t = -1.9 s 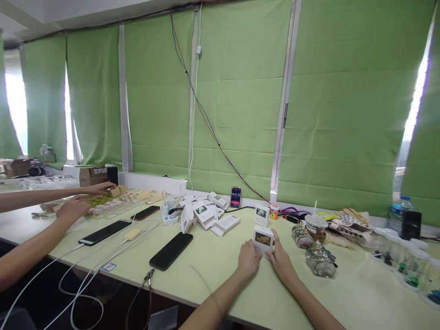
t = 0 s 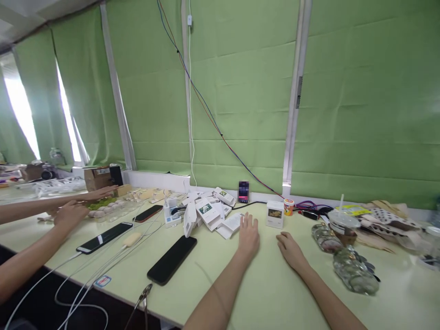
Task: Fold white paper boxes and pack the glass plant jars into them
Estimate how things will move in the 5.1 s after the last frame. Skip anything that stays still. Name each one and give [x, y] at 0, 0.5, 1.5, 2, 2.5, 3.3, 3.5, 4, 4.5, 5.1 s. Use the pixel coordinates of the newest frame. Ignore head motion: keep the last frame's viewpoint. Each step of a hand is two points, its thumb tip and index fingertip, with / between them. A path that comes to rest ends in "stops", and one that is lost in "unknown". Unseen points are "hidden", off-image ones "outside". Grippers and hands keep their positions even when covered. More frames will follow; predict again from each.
white paper box with green picture: [230, 225] [234, 221] [276, 246] [271, 241] [271, 242] [274, 254] [274, 248] [272, 241] [273, 245] [264, 241]
left hand: [255, 233]/[257, 219] [233, 230]/[238, 227] [267, 244]/[268, 238] [269, 246]/[267, 238] [268, 245]/[271, 239] [271, 271]/[276, 246] [269, 259]/[272, 238] [261, 240]/[261, 228] [268, 254]/[269, 235] [270, 249]/[255, 227]
right hand: [281, 241]/[275, 238] [281, 258]/[272, 250] [283, 243]/[280, 233] [278, 249]/[275, 236] [280, 248]/[278, 235] [285, 242]/[276, 247] [287, 241]/[277, 245] [284, 245]/[276, 237] [288, 242]/[279, 240] [279, 249]/[276, 233]

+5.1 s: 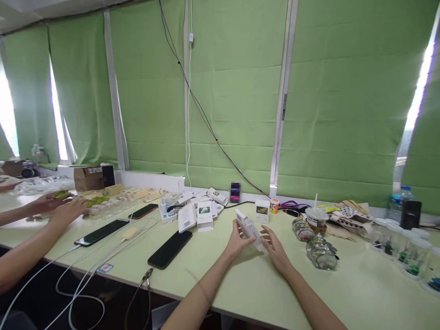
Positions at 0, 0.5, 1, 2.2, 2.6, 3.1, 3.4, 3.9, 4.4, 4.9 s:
white paper box with green picture: [251, 232] [250, 231] [252, 230] [260, 231] [260, 232] [262, 231] [265, 234] [259, 233] stops
left hand: [255, 238]/[244, 221] [254, 238]/[245, 219] [259, 244]/[250, 221] [253, 237]/[253, 221] [251, 238]/[255, 224] [252, 240]/[258, 228] [256, 243]/[265, 237] stops
right hand: [263, 238]/[262, 226] [260, 241]/[259, 228] [261, 240]/[262, 225] [269, 233]/[269, 222] [268, 235]/[265, 227] [274, 231]/[269, 227] [278, 229]/[269, 228] [272, 232]/[272, 231] [272, 232]/[270, 226] [271, 231]/[267, 225]

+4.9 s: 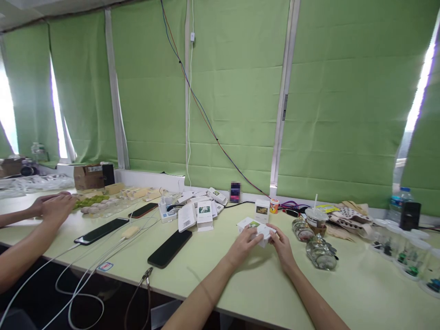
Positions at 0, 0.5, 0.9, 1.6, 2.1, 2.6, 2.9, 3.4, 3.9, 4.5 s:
white paper box with green picture: [257, 230] [259, 233] [259, 235] [257, 229] [258, 232] [258, 233] [257, 232] [264, 240] [262, 239] [258, 235]
left hand: [254, 242]/[265, 236] [259, 247]/[271, 245] [257, 245]/[269, 242] [254, 235]/[252, 229] [252, 244]/[251, 236] [252, 236]/[252, 226] [250, 236]/[250, 222] [258, 242]/[254, 224] [254, 239]/[255, 229] [250, 236]/[252, 230]
right hand: [271, 231]/[267, 225] [275, 229]/[267, 225] [271, 231]/[266, 228] [264, 236]/[262, 229] [263, 242]/[260, 233] [264, 242]/[261, 233] [263, 241]/[261, 234] [268, 235]/[270, 221] [269, 235]/[266, 229] [273, 233]/[269, 227]

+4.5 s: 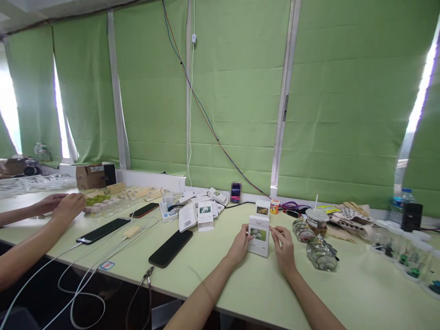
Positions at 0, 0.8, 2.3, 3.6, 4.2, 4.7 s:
left hand: [251, 236]/[253, 230] [252, 239]/[255, 233] [250, 232]/[252, 235] [251, 231]/[251, 239] [251, 230]/[251, 236] [261, 245]/[255, 240]
right hand: [274, 233]/[269, 227] [273, 234]/[268, 235] [267, 236]/[264, 230] [270, 235]/[263, 230] [269, 235]/[265, 237] [265, 239]/[266, 235]

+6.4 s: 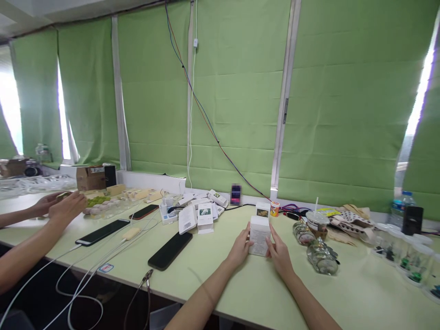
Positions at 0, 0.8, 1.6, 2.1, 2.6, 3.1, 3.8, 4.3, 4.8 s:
white paper box with green picture: [259, 237] [276, 238] [260, 234] [257, 237] stops
left hand: [252, 242]/[251, 221] [254, 237]/[251, 224] [264, 252]/[260, 235] [255, 250]/[254, 234] [255, 239]/[247, 224] [263, 263]/[264, 262] [265, 270]/[263, 273] stops
right hand: [268, 238]/[270, 224] [282, 232]/[270, 231] [259, 245]/[270, 223] [268, 237]/[265, 227] [280, 233]/[279, 232] [277, 240]/[278, 234] [274, 243]/[271, 238] [323, 251]/[320, 244] [329, 254]/[328, 253]

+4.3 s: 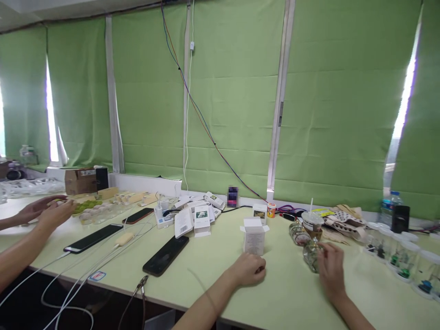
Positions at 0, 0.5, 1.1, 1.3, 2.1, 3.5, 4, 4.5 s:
glass plant jar: [317, 261] [319, 262] [315, 270] [309, 267] [300, 268] [285, 263] stops
left hand: [262, 272]/[261, 275] [262, 271]/[261, 274] [261, 271]/[260, 274] [261, 270]/[260, 274] [267, 273]/[268, 269] [285, 267]/[283, 255] stops
right hand: [319, 252]/[316, 244] [325, 254]/[324, 253] [320, 257]/[314, 251] [315, 259]/[308, 256] [309, 267]/[303, 262] [322, 259]/[316, 254] [315, 265]/[308, 261] [308, 275]/[304, 274]

